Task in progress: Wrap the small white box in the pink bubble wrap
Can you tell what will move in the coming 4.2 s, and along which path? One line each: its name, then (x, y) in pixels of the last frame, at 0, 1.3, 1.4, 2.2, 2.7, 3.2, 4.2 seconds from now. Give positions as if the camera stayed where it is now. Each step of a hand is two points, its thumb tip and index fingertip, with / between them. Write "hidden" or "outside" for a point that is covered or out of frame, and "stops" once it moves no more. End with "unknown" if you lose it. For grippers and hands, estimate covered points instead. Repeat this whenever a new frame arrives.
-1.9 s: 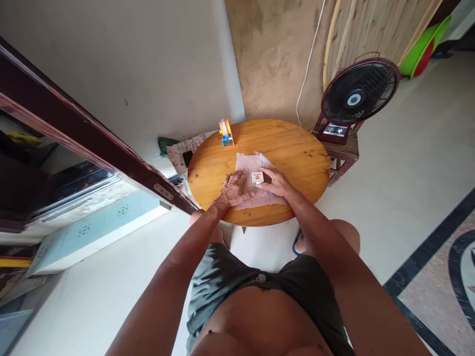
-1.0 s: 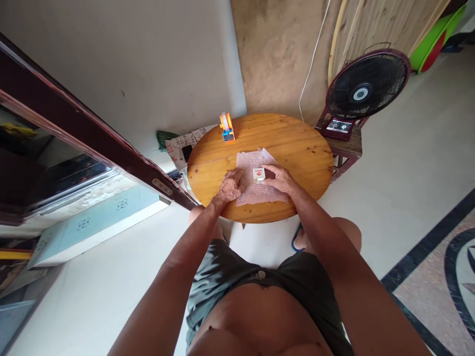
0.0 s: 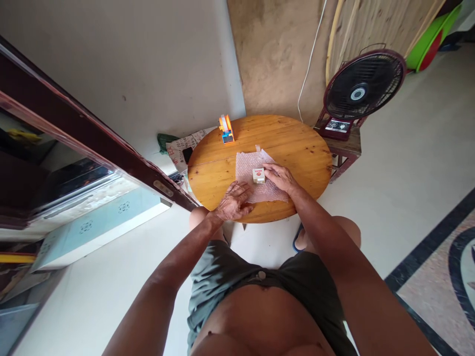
pink bubble wrap sheet: (258, 179) (257, 169) stops
left hand: (251, 208)/(254, 192) (255, 171)/(251, 176) (255, 170)/(250, 176) (248, 168)/(245, 169) (264, 194)/(263, 175) (265, 190)/(264, 175) (267, 194)/(271, 177)
right hand: (263, 172)/(260, 166) (266, 172)/(264, 173) (267, 171)/(266, 173) (266, 170)/(268, 172) (265, 170)/(267, 172) (275, 173)/(278, 174) (275, 172)/(277, 172)

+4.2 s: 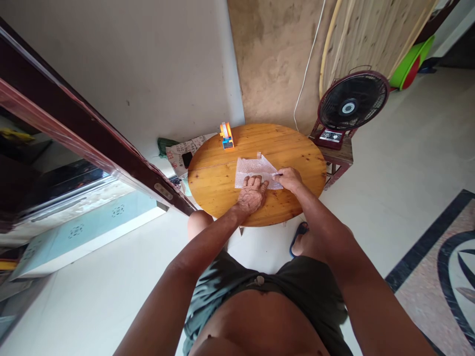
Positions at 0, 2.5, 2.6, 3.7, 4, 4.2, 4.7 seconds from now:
left hand: (265, 198)/(270, 182) (256, 194)/(265, 187) (255, 194)/(263, 187) (246, 179)/(246, 169) (236, 184)/(227, 177) (242, 182)/(230, 176) (250, 179)/(235, 174)
right hand: (273, 178)/(275, 177) (259, 167)/(261, 157) (262, 165)/(267, 157) (257, 177)/(254, 180) stops

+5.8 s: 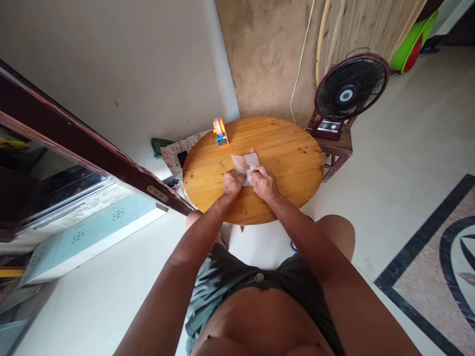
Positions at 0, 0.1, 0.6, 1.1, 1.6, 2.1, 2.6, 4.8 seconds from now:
left hand: (246, 176)/(241, 178) (245, 176)/(241, 178) (246, 170)/(247, 173) (251, 169)/(252, 173) (249, 174)/(253, 172) (251, 173)/(254, 171) (252, 174)/(254, 172) (255, 180)/(258, 172)
right hand: (252, 175)/(250, 176) (252, 175)/(250, 176) (252, 177)/(250, 178) (251, 179)/(249, 179) (256, 181)/(249, 179) (256, 184)/(249, 178) (258, 185)/(250, 180) (252, 161)/(257, 158)

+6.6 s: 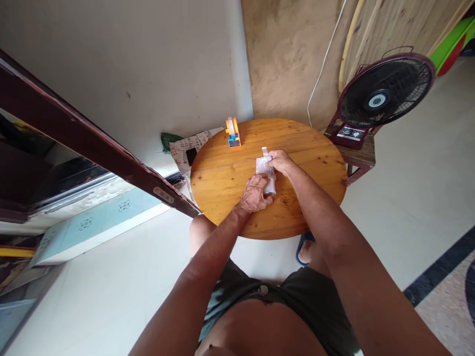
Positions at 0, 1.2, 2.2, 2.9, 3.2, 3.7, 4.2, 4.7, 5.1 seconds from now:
pink bubble wrap sheet: (266, 172) (267, 173) (267, 185) (264, 187) (264, 190) (267, 178) stops
left hand: (274, 198)/(271, 181) (272, 194)/(270, 180) (268, 196)/(267, 187) (259, 191)/(259, 177) (262, 192)/(267, 182) (265, 177)/(267, 169) stops

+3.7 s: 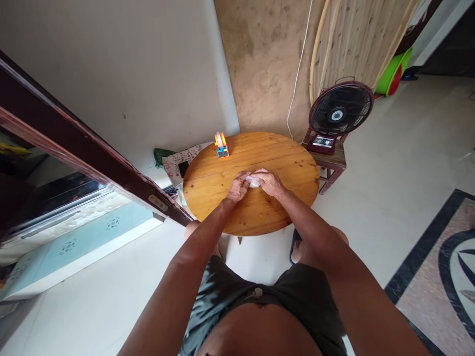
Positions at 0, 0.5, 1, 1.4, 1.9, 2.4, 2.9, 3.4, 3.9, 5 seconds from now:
left hand: (251, 180)/(252, 173) (254, 183)/(252, 174) (252, 184)/(254, 175) (253, 183)/(253, 175) (254, 185)/(253, 175) (254, 184)/(253, 175) (255, 189)/(242, 165) (249, 185)/(246, 171) (245, 180)/(246, 181) (242, 185)/(242, 182)
right hand: (258, 179)/(249, 177) (260, 180)/(250, 176) (259, 182)/(252, 179) (254, 180)/(252, 179) (255, 183)/(252, 180) (256, 186)/(253, 170) (255, 188)/(256, 165) (256, 187)/(255, 169) (253, 188)/(253, 180) (255, 191)/(255, 176)

